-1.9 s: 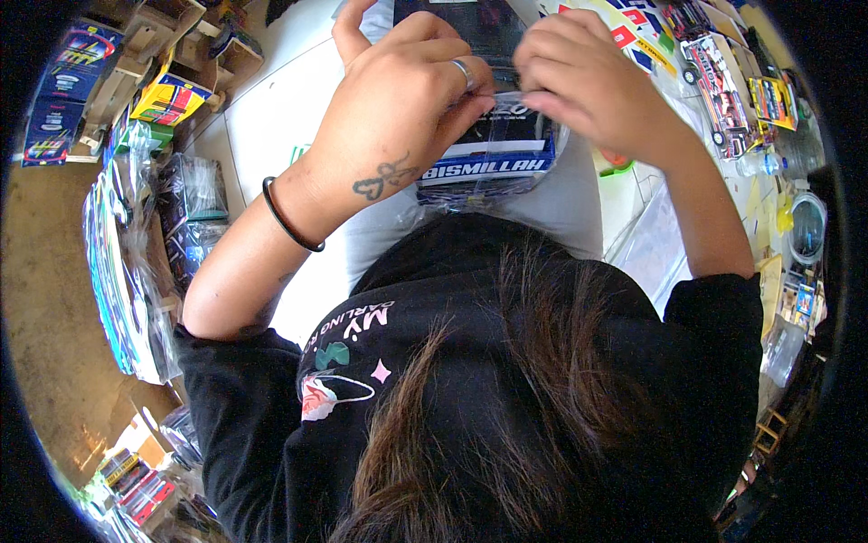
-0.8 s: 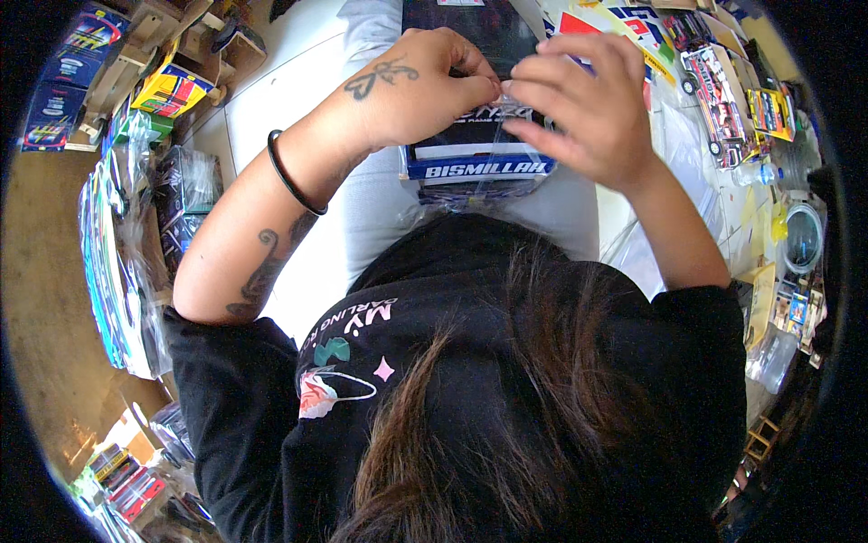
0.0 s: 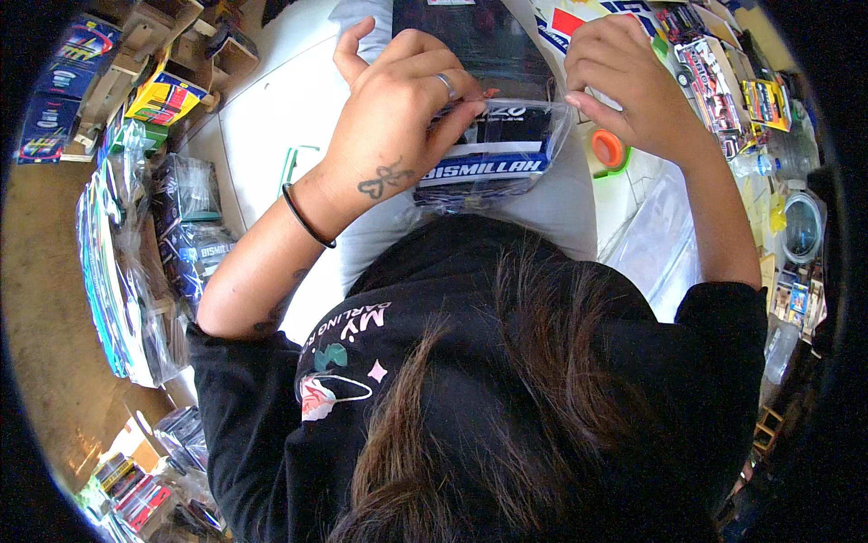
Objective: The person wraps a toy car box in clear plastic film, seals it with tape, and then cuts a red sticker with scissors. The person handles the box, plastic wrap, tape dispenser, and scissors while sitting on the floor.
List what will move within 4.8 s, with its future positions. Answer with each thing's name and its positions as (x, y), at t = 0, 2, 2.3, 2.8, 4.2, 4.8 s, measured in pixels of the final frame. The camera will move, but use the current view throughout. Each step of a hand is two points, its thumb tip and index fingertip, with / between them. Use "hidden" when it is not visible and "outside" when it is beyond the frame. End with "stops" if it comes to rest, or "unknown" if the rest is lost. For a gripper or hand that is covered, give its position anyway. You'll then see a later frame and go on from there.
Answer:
plastic-wrapped dark blue toy bus: (477, 95) (474, 106) (468, 104) (468, 89) (488, 13) (460, 18)
green and orange tape dispenser: (609, 151) (609, 151) (609, 151) (609, 151) (618, 152) (598, 7)
left hand: (470, 111)/(465, 102) (464, 110)/(461, 106) (417, 113)/(399, 110) (463, 158)/(485, 105) (533, 134)/(543, 57) (542, 120)/(546, 48)
right hand: (566, 100)/(574, 85) (543, 92)/(553, 77) (514, 105)/(524, 102) (517, 97)/(526, 93) (615, 150)/(625, 158) (639, 9)/outside

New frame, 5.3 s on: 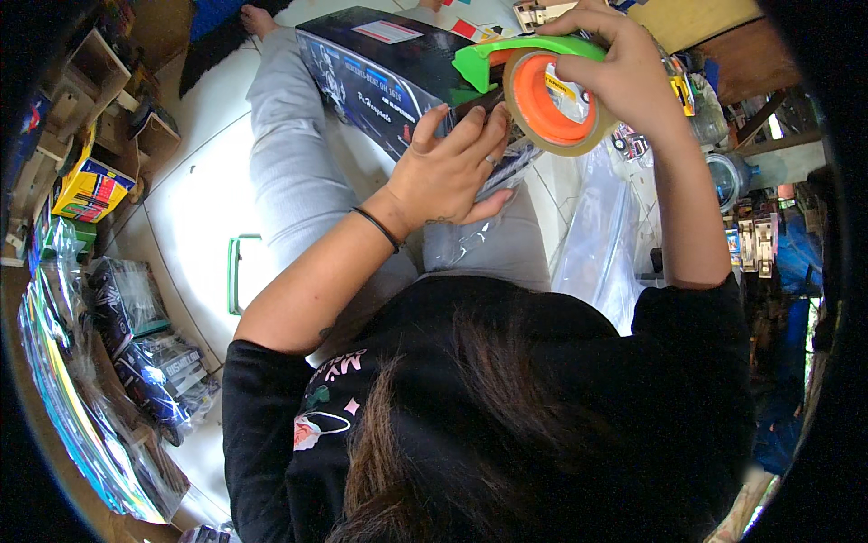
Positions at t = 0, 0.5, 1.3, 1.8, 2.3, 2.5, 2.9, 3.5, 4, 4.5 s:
plastic-wrapped dark blue toy bus: (407, 90) (409, 90) (434, 104) (437, 106) (445, 107) (433, 102) (456, 109) (414, 112) (476, 9) (482, 24)
green and orange tape dispenser: (545, 90) (554, 100) (562, 246) (572, 250) (598, 251) (599, 196) (551, 207) (642, 179) stops
left hand: (502, 188)/(501, 125) (503, 198)/(493, 140) (479, 193)/(490, 133) (479, 205)/(502, 150) (477, 198)/(508, 146) (452, 230)/(503, 179) (481, 169)/(499, 107) (324, 54)/(366, 76) outside outside
right hand: (561, 72)/(559, 45) (556, 73)/(553, 44) (565, 270)/(573, 230) (554, 258)/(555, 215) (571, 239)/(562, 209) (599, 200)/(601, 174) (552, 206)/(558, 201) (506, 143)/(464, 130) outside (526, 144)/(547, 127)

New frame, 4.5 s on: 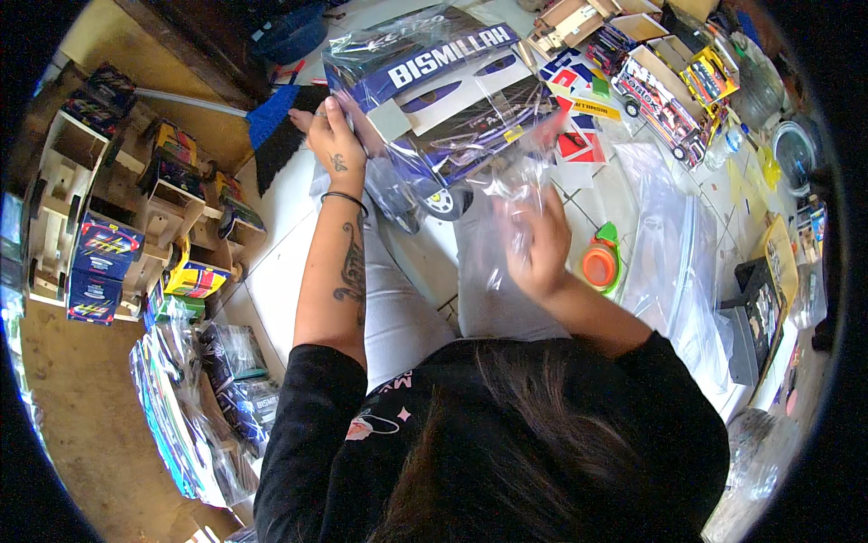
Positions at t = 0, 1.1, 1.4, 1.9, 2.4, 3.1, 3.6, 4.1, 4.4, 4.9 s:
plastic-wrapped dark blue toy bus: (434, 111) (403, 98) (395, 98) (379, 95) (398, 101) (412, 101) (434, 115) (353, 99) (201, 334) (124, 386)
left hand: (326, 104)/(345, 110) (313, 122)/(306, 121) (303, 137)/(299, 123) (310, 141)/(315, 141) (340, 147)/(329, 143) (356, 161)/(333, 140) (389, 184)/(347, 122) (344, 280)/(247, 184) (183, 418)/(188, 355) (115, 433)/(129, 410)
right hand: (491, 224)/(507, 200) (499, 226)/(484, 140) (395, 225)/(417, 146) (404, 203)/(417, 121) (438, 178)/(450, 121) (512, 116)/(495, 74) (473, 189)/(461, 147) (474, 82)/(430, 79) (164, 188)/(164, 146) (305, 233)/(288, 204)

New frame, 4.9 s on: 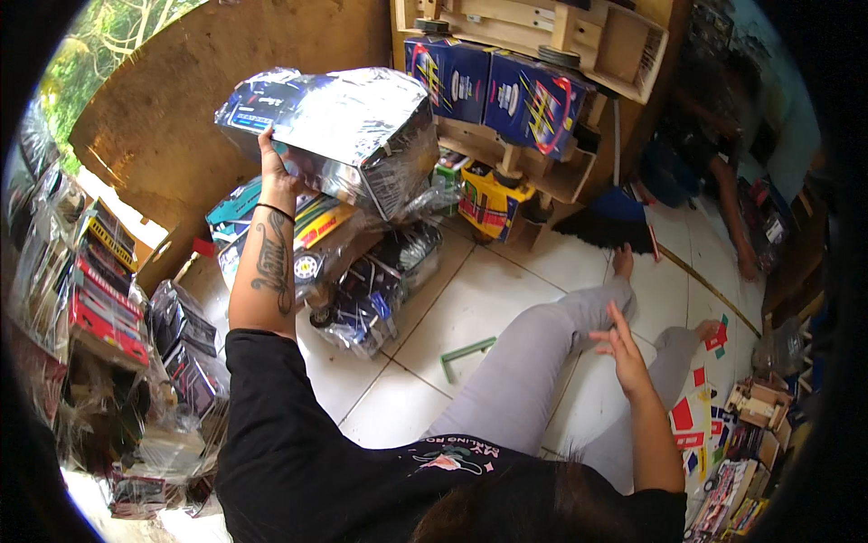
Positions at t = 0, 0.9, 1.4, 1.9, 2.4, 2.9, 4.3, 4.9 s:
red BISMILLAH sticker: (697, 439) (697, 439) (697, 439) (697, 439) (697, 439) (697, 439) (681, 442) (677, 413)
left hand: (268, 124)/(299, 139) (292, 121)/(305, 134) (390, 221)/(376, 207) (574, 357)/(580, 320) (562, 346)/(573, 313) (571, 350)/(588, 319) (566, 348)/(583, 317) (626, 410)/(632, 396)
right hand: (605, 335)/(613, 303) (576, 337)/(576, 322) (622, 365)/(620, 350) (623, 460)/(645, 443) (671, 436)/(677, 437) (651, 431)/(669, 432) (671, 436)/(677, 450) (643, 418)/(643, 414)

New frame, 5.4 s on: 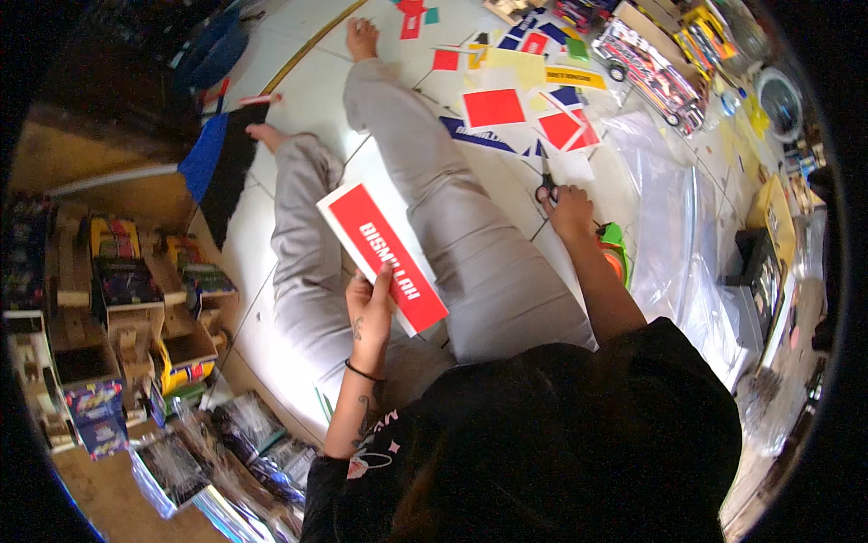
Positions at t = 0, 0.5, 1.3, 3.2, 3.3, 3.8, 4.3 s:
red BISMILLAH sticker: (387, 259) (366, 274) (394, 311) (302, 399) stops
black and pink scissors: (547, 183) (567, 178) (431, 195) (432, 347) (431, 348) (427, 341) (427, 341)
left hand: (383, 266)/(388, 261) (359, 276)/(362, 263) (375, 317)/(374, 304) (332, 347)/(338, 341) (336, 347)/(339, 342) stops
right hand: (542, 195)/(561, 195) (561, 181)/(563, 184) (416, 238)/(404, 205) (437, 399)/(430, 359) (436, 400)/(429, 360) (427, 398)/(424, 354) (426, 397)/(424, 355)

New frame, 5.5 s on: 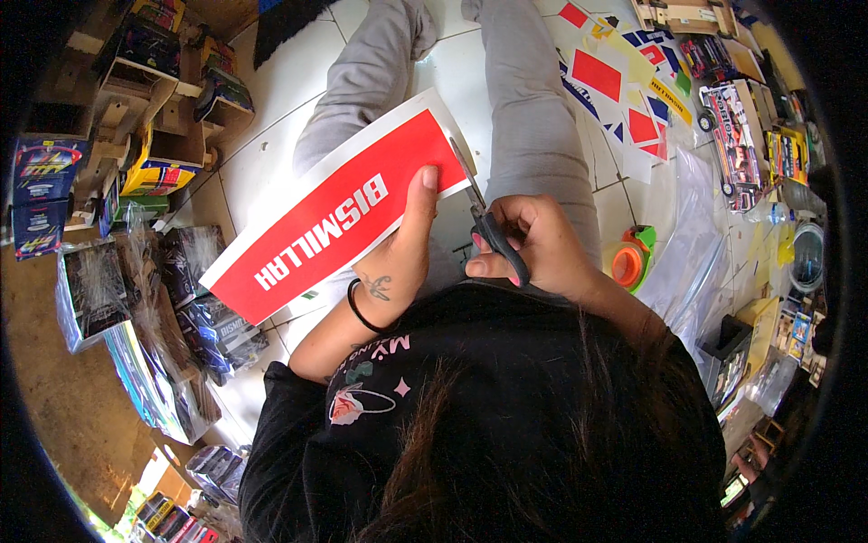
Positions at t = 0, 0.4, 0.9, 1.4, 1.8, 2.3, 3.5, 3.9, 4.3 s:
red BISMILLAH sticker: (334, 217) (337, 221) (341, 224) (349, 224) (357, 227) (362, 229) (401, 160) (444, 138) (445, 133)
black and pink scissors: (484, 220) (484, 218) (485, 213) (490, 211) (497, 213) (497, 213) (483, 168) (495, 173) (526, 162)
left hand: (425, 166)/(416, 171) (433, 170)/(422, 174) (438, 178)/(428, 176) (450, 187)/(432, 179) (463, 201)/(452, 186) (466, 208)/(453, 185) (420, 181)/(430, 186) (439, 152)/(441, 140) (405, 132)/(406, 119)
right hand: (465, 275)/(485, 247) (459, 275)/(489, 250) (461, 269)/(483, 243) (458, 259)/(493, 240) (460, 250)/(493, 238) (460, 246)/(491, 238) (460, 210)/(466, 169) (478, 202)/(487, 162) (508, 169)/(518, 134)

